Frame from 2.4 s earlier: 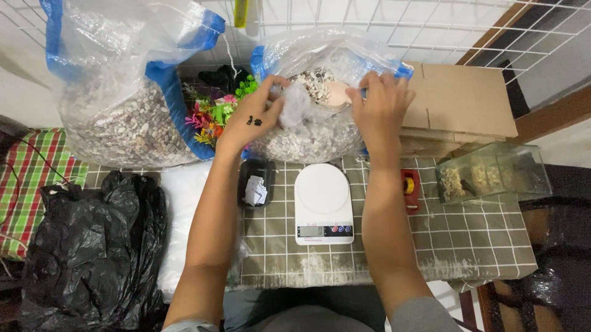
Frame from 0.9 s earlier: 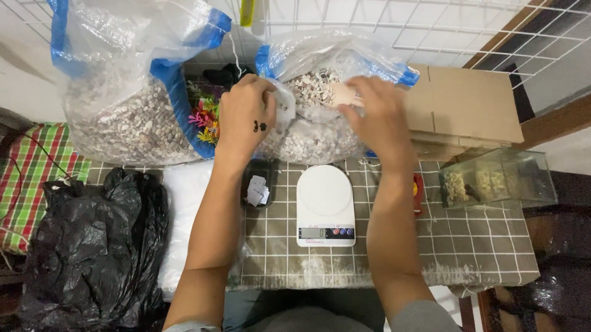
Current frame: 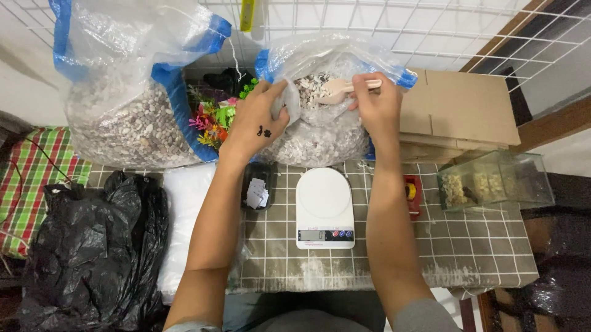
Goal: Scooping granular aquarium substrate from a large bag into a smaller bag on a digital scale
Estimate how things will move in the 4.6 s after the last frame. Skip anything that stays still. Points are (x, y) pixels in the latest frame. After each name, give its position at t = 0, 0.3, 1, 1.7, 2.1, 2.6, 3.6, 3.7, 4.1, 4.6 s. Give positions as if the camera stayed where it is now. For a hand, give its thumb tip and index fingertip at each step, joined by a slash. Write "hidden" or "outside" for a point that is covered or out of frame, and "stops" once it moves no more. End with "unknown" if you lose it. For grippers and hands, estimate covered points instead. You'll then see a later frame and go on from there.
pale pink plastic scoop: (342, 89) (342, 88) (351, 77) (310, 88) (329, 74) (339, 87) (338, 89) (337, 91) (331, 88) (363, 72)
left hand: (283, 110)/(288, 85) (283, 107)/(288, 85) (287, 102)/(293, 94) (286, 107)/(288, 81) (276, 104)/(282, 77) (270, 102)/(281, 79) (263, 99)/(278, 82) (267, 101)/(279, 84) (273, 102)/(283, 82) (284, 95)/(290, 75)
right hand: (354, 76)/(353, 82) (374, 70)/(355, 78) (395, 64)/(381, 70) (337, 77)/(333, 77) (353, 75)/(350, 72) (358, 69)/(357, 78) (363, 71)/(363, 79) (359, 71)/(359, 79) (358, 76)/(354, 83) (407, 61)/(394, 69)

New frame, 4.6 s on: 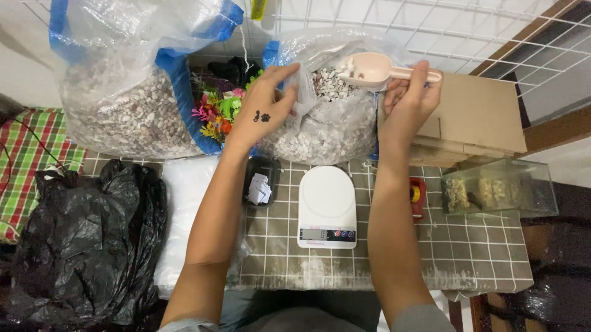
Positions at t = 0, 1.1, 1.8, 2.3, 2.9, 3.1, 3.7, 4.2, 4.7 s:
pale pink plastic scoop: (379, 71) (352, 87) (348, 85) (361, 69) (322, 83) (318, 77) (338, 81) (340, 83) (366, 71)
small clear plastic bag: (296, 98) (290, 99) (309, 109) (304, 100) (300, 101) (295, 99) (286, 102) (297, 101) (298, 97)
left hand: (296, 91)/(304, 70) (273, 83)/(286, 65) (303, 107)/(315, 87) (296, 94)/(309, 70) (294, 92)/(304, 66) (283, 88)/(292, 65) (273, 93)/(279, 89) (290, 103)/(301, 80) (289, 87)/(297, 69)
right hand: (426, 62)/(411, 70) (366, 69)/(367, 78) (375, 76)/(372, 81) (401, 63)/(390, 73) (338, 81)/(337, 80) (330, 86)/(331, 83) (354, 74)/(352, 75) (374, 71)/(365, 77) (411, 63)/(397, 70)

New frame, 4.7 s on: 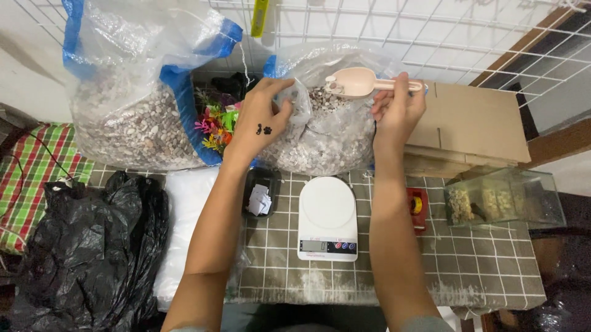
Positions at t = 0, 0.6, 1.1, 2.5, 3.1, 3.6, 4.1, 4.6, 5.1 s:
pale pink plastic scoop: (363, 83) (321, 94) (345, 96) (325, 92) (334, 99) (349, 88) (330, 96) (337, 92) (341, 98)
left hand: (287, 99)/(295, 83) (287, 98)/(294, 82) (273, 97)/(285, 79) (290, 105)/(296, 80) (281, 103)/(289, 74) (283, 96)/(290, 69) (299, 103)/(308, 77) (276, 101)/(293, 75) (268, 92)/(281, 79)
right hand: (406, 75)/(394, 82) (342, 88)/(340, 91) (367, 81)/(365, 87) (347, 95)/(346, 92) (356, 89)/(355, 95) (383, 84)/(380, 93) (355, 86)/(353, 92) (356, 93)/(352, 98) (367, 88)/(364, 94)

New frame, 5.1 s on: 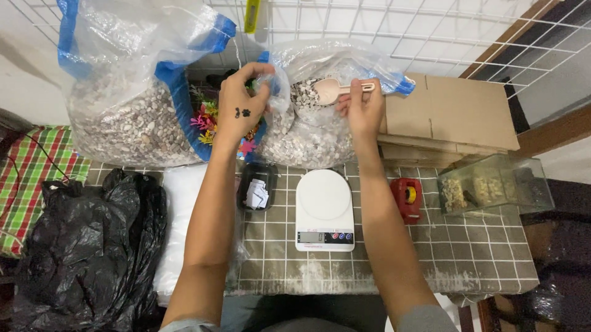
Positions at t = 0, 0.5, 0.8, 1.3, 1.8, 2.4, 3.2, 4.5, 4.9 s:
pale pink plastic scoop: (333, 90) (333, 84) (361, 74) (314, 87) (337, 87) (326, 93) (360, 72) (327, 93) (333, 89)
left hand: (261, 84)/(273, 71) (276, 94)/(287, 83) (271, 87)/(282, 80) (279, 88)/(292, 73) (270, 83)/(280, 72) (273, 90)/(286, 79) (278, 92)/(290, 72) (270, 85)/(282, 68) (270, 84)/(282, 67)
right hand: (357, 80)/(355, 85) (366, 78)/(360, 85) (398, 68)/(390, 75) (341, 80)/(337, 86) (361, 74)/(361, 89) (344, 86)/(342, 90) (400, 68)/(389, 72) (349, 84)/(344, 88) (361, 79)/(354, 85)

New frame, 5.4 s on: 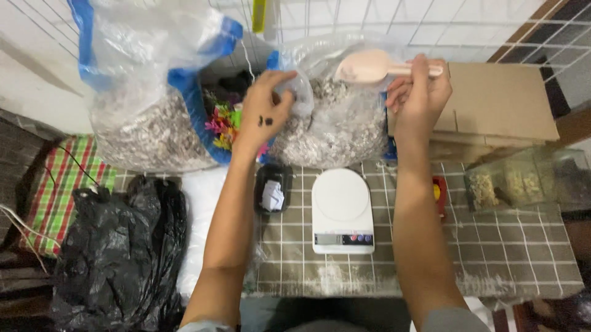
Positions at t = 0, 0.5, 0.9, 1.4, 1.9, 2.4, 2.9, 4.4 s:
pale pink plastic scoop: (377, 67) (316, 91) (346, 84) (335, 91) (351, 83) (374, 65) (308, 92) (343, 76)
left hand: (289, 89)/(297, 72) (286, 95)/(299, 69) (278, 90)/(289, 70) (278, 92)/(287, 70) (276, 93)/(291, 83) (284, 95)/(294, 71) (285, 95)/(293, 66) (279, 97)/(298, 81)
right hand: (421, 56)/(408, 69) (312, 102)/(312, 95) (360, 76)/(359, 82) (358, 83)/(353, 88) (387, 69)/(378, 79) (415, 62)/(405, 69) (312, 103)/(313, 98) (384, 66)/(375, 74)

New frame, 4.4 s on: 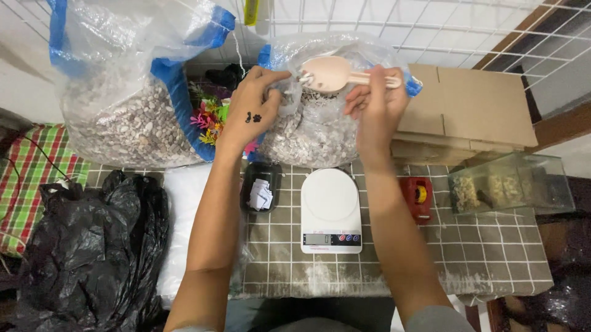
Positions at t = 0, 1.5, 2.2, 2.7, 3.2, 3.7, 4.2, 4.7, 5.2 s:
pale pink plastic scoop: (338, 75) (349, 84) (353, 72) (353, 75) (339, 88) (360, 80) (342, 86) (342, 86) (366, 65)
small clear plastic bag: (287, 105) (283, 101) (281, 106) (279, 114) (279, 115) (292, 103) (286, 106) (291, 105) (296, 99)
left hand: (271, 94)/(290, 78) (265, 85)/(289, 69) (265, 85)/(281, 86) (272, 95)/(278, 95) (268, 96)/(280, 99) (276, 87)/(299, 80) (277, 98)/(287, 97) (296, 96)/(288, 94) (292, 88)/(300, 70)
right hand: (381, 67)/(370, 74) (364, 71)/(367, 77) (359, 74)/(360, 76) (361, 74)/(360, 77) (367, 77)/(359, 84) (384, 70)/(377, 78) (367, 77)/(359, 82) (375, 74)/(364, 84) (411, 60)/(398, 67)

